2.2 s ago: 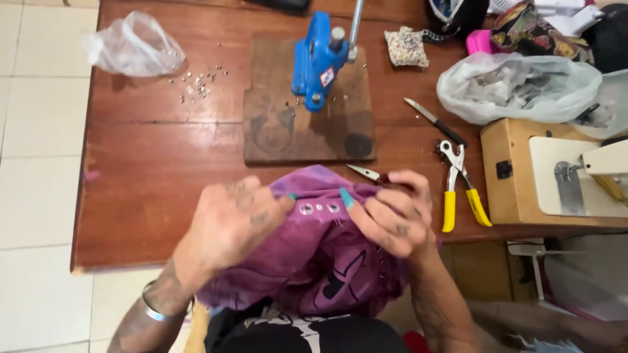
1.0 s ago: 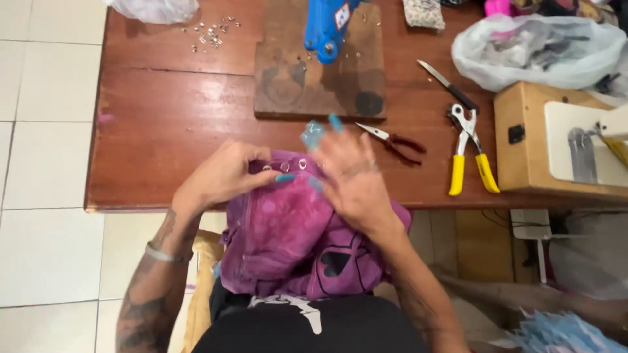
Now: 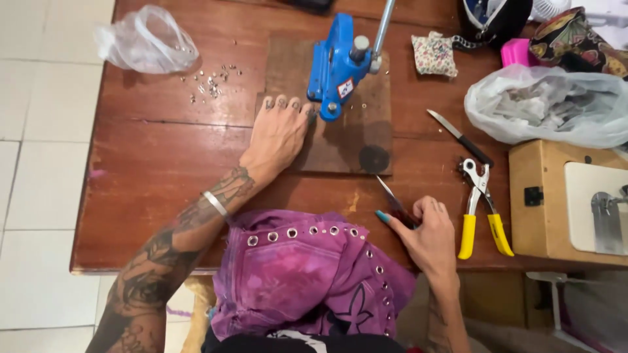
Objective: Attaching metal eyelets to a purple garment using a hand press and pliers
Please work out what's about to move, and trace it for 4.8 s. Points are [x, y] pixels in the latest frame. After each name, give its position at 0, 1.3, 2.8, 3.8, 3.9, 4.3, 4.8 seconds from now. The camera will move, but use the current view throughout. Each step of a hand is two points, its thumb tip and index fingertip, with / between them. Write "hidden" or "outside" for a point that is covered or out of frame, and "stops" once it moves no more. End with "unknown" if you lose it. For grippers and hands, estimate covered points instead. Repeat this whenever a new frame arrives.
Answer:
purple garment with eyelets: [304, 277] [304, 277] [319, 279] [302, 290] [299, 291] [304, 283] [300, 285]
red-handled needle-nose pliers: [400, 208] [331, 242] [341, 209] [299, 222] [301, 221] [378, 207] [366, 211]
small metal eyelet: hidden [264, 234] [307, 235] hidden hidden hidden hidden
left hand: [306, 121]/[304, 112] [242, 230]/[255, 246] [290, 244]/[275, 211] [290, 262]/[283, 255] [288, 260]/[284, 254] [277, 245]/[276, 241] [267, 241]/[264, 241]
right hand: [383, 216]/[418, 218] [328, 249]/[349, 256] [342, 204]/[352, 194] [287, 234]/[302, 239] [284, 231]/[302, 241] [364, 214]/[384, 217] [335, 186]/[345, 183]

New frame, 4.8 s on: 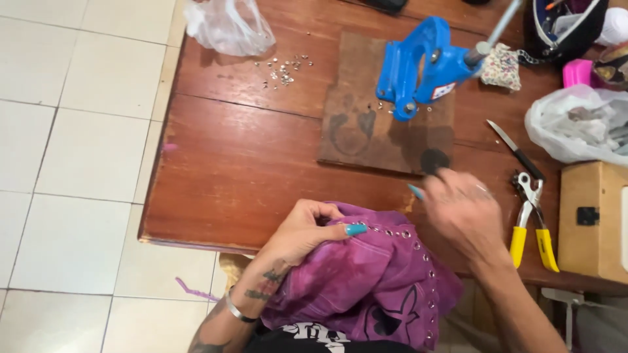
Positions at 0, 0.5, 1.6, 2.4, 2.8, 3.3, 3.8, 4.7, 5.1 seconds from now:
purple garment with eyelets: [358, 279] [341, 281] [342, 287] [347, 269] [338, 281] [349, 274] [349, 275] [397, 300] [388, 232]
left hand: [355, 233]/[349, 232] [351, 241]/[350, 232] [351, 247]/[351, 237] [370, 261]/[366, 262] [370, 267]/[365, 276] [373, 269]/[368, 279] [371, 278]/[370, 288] [403, 241]/[398, 253] [402, 107]/[399, 116]
right hand: [420, 187]/[430, 185] [275, 91]/[275, 85] [275, 105]/[282, 99] [381, 267]/[388, 258] [379, 268]/[386, 260] [415, 256]/[414, 253] [401, 259]/[412, 251] [450, 223]/[445, 236] [439, 108]/[435, 117]

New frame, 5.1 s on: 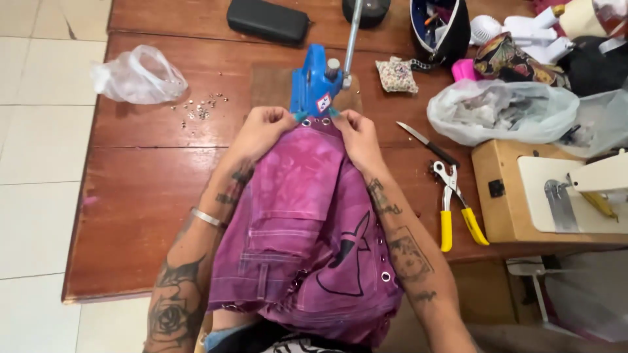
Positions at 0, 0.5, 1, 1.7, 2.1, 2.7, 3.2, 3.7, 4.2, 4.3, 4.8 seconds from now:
purple garment with eyelets: [309, 235] [305, 224] [303, 226] [306, 227] [308, 231] [296, 232] [307, 228] [307, 249] [324, 308] [340, 335] [301, 317]
metal lever of the blue hand press: [353, 29] [353, 29] [353, 29] [353, 29] [345, 29] [336, 125] [347, 37] stops
left hand: [295, 119]/[294, 127] [299, 111]/[294, 121] [300, 113]/[295, 121] [299, 116]/[294, 124] [296, 118]/[289, 130] [296, 118]/[294, 126] [296, 111]/[292, 124] [301, 153]/[306, 160] [298, 301]/[295, 297] outside [277, 278]/[271, 271]
right hand: [336, 115]/[334, 123] [332, 113]/[331, 123] [331, 112]/[330, 124] [351, 83]/[351, 69] outside [355, 228]/[340, 187] [372, 11]/[361, 11] [339, 150]/[326, 156] [400, 283]/[396, 288] [444, 313]/[428, 311] [316, 263]/[319, 257]

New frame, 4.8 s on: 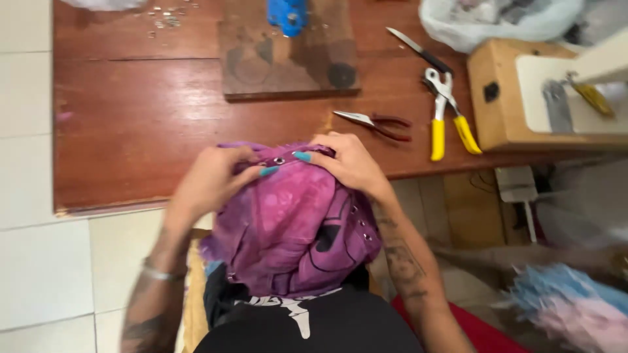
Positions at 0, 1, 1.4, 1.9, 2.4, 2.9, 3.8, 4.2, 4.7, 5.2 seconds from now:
purple garment with eyelets: [294, 221] [293, 197] [293, 197] [293, 197] [293, 197] [293, 197] [294, 192] [293, 201] stops
red-handled needle-nose pliers: [373, 123] [386, 131] [411, 113] [320, 109] [293, 90] [297, 94] [308, 91] [294, 106] [303, 114] [314, 74]
small metal eyelet: hidden hidden hidden [239, 57] [243, 66] [247, 68] [276, 121] [277, 139] [286, 148] hidden
left hand: [264, 169]/[258, 164] [281, 21]/[267, 17] [256, 11]/[252, 28] [233, 62]/[238, 62] [237, 68]/[246, 62] [239, 69]/[246, 63] [265, 159]/[253, 134] [273, 162]/[261, 141] [282, 159]/[273, 150] [277, 160]/[269, 159]
right hand: [303, 155]/[306, 152] [375, 134]/[399, 144] [407, 122]/[414, 121] [316, 123]/[327, 113] [301, 100]/[311, 102] [302, 104]/[314, 106] [306, 67]/[329, 76] [284, 85]/[302, 86] [300, 96]/[306, 96] [307, 99]/[306, 92]

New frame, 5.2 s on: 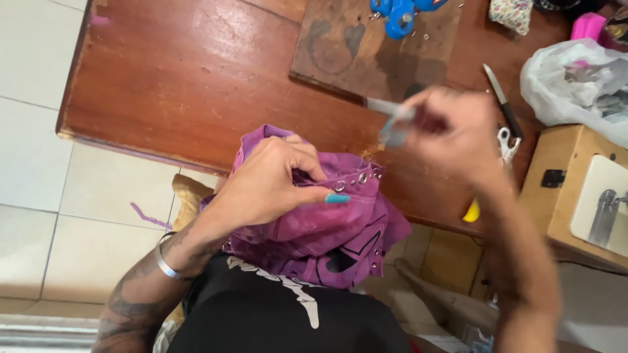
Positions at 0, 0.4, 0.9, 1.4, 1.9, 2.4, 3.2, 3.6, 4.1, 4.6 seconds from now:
purple garment with eyelets: [316, 216] [315, 219] [316, 220] [310, 218] [307, 218] [309, 214] [303, 205] [305, 206] [314, 224] [328, 183]
red-handled needle-nose pliers: [414, 116] [364, 165] [433, 174] [434, 171] [435, 167] stops
left hand: [338, 199]/[328, 193] [325, 205]/[326, 198] [317, 165]/[308, 166] [306, 160]/[304, 156] [304, 161]/[302, 160] [323, 179]/[326, 173] [336, 203]/[338, 215] [337, 210]/[340, 219] [349, 214]/[356, 211] [361, 88]/[360, 99]
right hand: [390, 135]/[393, 129] [329, 180]/[349, 174] [420, 175]/[443, 183] outside outside [343, 180]/[358, 176] [355, 207]/[367, 196] [356, 209]/[357, 200] [384, 199]/[358, 163] [412, 87]/[412, 106]

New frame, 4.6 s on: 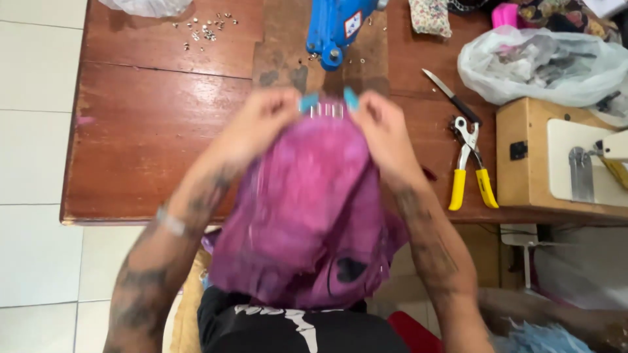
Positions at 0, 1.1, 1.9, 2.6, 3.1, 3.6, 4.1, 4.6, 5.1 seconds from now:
purple garment with eyelets: [309, 206] [314, 165] [315, 168] [317, 171] [316, 176] [308, 179] [316, 179] [317, 172] [335, 249]
metal lever of the blue hand press: outside outside outside outside outside [377, 33] outside outside hidden
left hand: [304, 118]/[306, 127] [322, 45]/[319, 55] [323, 42]/[321, 52] [321, 45]/[318, 56] [319, 48]/[313, 60] [318, 51]/[319, 58] [318, 52]/[317, 61] [326, 54]/[322, 65] [311, 212]/[293, 196]
right hand: [350, 106]/[355, 121] [353, 52]/[353, 61] [362, 48]/[361, 52] outside outside [438, 108]/[389, 128] outside [358, 46]/[357, 56] [380, 211]/[373, 201]

